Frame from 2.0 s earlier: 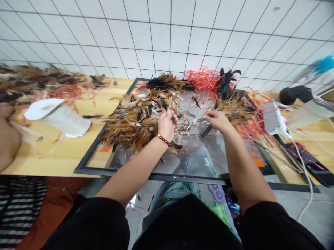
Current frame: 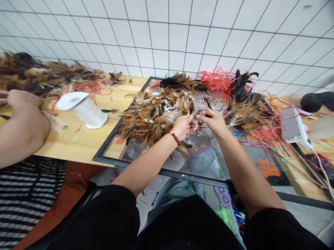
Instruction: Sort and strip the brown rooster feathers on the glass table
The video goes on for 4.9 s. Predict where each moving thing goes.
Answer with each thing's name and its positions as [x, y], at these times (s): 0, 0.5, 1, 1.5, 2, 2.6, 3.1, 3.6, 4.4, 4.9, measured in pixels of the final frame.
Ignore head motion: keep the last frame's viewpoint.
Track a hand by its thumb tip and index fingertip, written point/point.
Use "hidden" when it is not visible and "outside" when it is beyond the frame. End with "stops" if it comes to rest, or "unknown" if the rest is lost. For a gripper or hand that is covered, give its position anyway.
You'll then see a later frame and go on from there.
small bunch of brown feathers: [192, 109] [179, 101] [186, 104] [195, 110] [186, 105] [195, 110] [187, 102] [188, 106] [185, 105] [185, 104]
left hand: [193, 116]/[194, 118] [179, 105]/[182, 109] [187, 111]/[190, 115] [192, 115]/[193, 119] [186, 110]/[186, 114] [194, 118]/[196, 120] [190, 107]/[189, 112] [187, 111]/[189, 115] [186, 109]/[187, 115] [183, 110]/[187, 114]
right hand: [195, 117]/[199, 119] [197, 122]/[194, 121] [203, 116]/[199, 116] [196, 120]/[194, 121] [197, 115]/[201, 110] [193, 118]/[199, 118] [203, 122]/[199, 121] [202, 121]/[198, 122] [202, 119]/[200, 120] [201, 118]/[198, 118]

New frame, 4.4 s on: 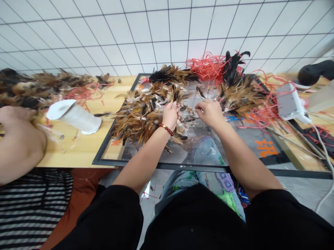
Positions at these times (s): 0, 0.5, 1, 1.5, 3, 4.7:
small bunch of brown feathers: [176, 97] [175, 95] [188, 101] [183, 108] [190, 125] [184, 117]
right hand: [196, 109]/[194, 110] [195, 107]/[191, 108] [188, 110]/[189, 111] [186, 112]/[179, 105] [195, 109]/[187, 108] unknown

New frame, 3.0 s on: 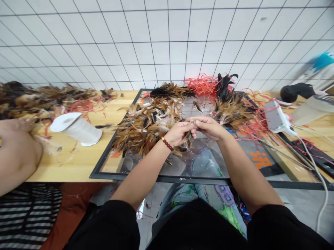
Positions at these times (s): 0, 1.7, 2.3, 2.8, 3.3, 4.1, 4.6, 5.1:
small bunch of brown feathers: [189, 138] [183, 129] [183, 129] [184, 129] [184, 132] [189, 133] [195, 133] [189, 130]
piece of red string: hidden hidden [251, 125] [258, 109] [191, 115] [193, 124] [198, 127] [189, 126]
left hand: [198, 123]/[194, 129] [182, 114]/[182, 119] [183, 115]/[183, 120] [184, 116]/[185, 121] [190, 117]/[188, 123] [196, 122]/[193, 128] [200, 130]/[198, 133] [189, 128]/[190, 132]

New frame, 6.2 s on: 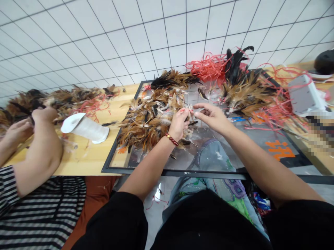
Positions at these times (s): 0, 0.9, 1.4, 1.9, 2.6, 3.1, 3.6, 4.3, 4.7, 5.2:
small bunch of brown feathers: [189, 119] [189, 123] [194, 123] [195, 123] [192, 124] [191, 123] [188, 118] [193, 120] [193, 118] [196, 119]
piece of red string: [188, 110] [197, 115] [193, 114] [192, 116] [195, 113] [194, 115] [190, 113] [198, 113] stops
left hand: [191, 107]/[190, 113] [196, 115]/[192, 119] [199, 118]/[197, 124] [196, 116]/[195, 126] [199, 112]/[195, 118] [195, 115]/[194, 117] [189, 111]/[190, 112] [195, 112]/[196, 115] [193, 113]/[196, 110] [196, 115]/[200, 115]
right hand: [193, 114]/[191, 107] [198, 111]/[202, 113] [196, 114]/[196, 115] [197, 116]/[190, 116] [199, 115]/[198, 116] [197, 117]/[193, 117] [193, 117]/[192, 119] [196, 108]/[199, 112] [196, 108]/[199, 111] [195, 112]/[197, 113]

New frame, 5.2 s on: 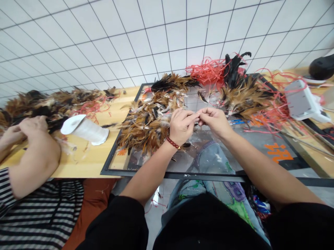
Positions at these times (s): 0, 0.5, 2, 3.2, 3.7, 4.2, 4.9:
small bunch of brown feathers: [196, 122] [194, 120] [194, 115] [201, 116] [200, 118] [201, 118] [195, 117]
piece of red string: [198, 117] [196, 113] [188, 113] [196, 119] [197, 117] [199, 118] [196, 121]
left hand: [196, 118]/[200, 118] [195, 113]/[191, 111] [181, 107]/[182, 115] [196, 120]/[198, 122] [199, 119]/[196, 121] [200, 119]/[198, 121] [197, 119]/[191, 117]
right hand: [195, 115]/[197, 116] [196, 112]/[199, 114] [197, 115]/[198, 116] [196, 119]/[193, 114] [200, 115]/[198, 114] [200, 116]/[197, 118] [199, 121]/[198, 118]

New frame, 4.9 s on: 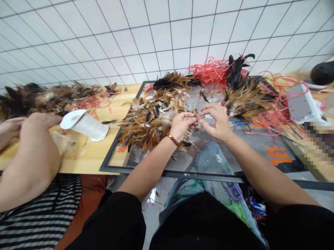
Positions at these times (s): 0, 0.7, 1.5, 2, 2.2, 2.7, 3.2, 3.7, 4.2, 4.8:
small bunch of brown feathers: [197, 117] [199, 114] [198, 122] [196, 121] [196, 123] [198, 121] [194, 110] [202, 112] [200, 106] [203, 109]
left hand: [199, 119]/[193, 116] [201, 122]/[197, 112] [194, 119]/[197, 109] [194, 120]/[198, 109] [193, 119]/[196, 111] [196, 122]/[193, 116] [201, 119]/[194, 118] [201, 118]/[192, 116] [201, 116]/[197, 120] [202, 119]/[200, 119]
right hand: [201, 120]/[199, 118] [200, 118]/[193, 112] [195, 120]/[196, 121] [198, 120]/[198, 121] [198, 119]/[199, 121] [205, 117]/[203, 118] [206, 113]/[203, 109] [196, 118]/[198, 113] [199, 115]/[200, 116] [200, 113]/[203, 115]

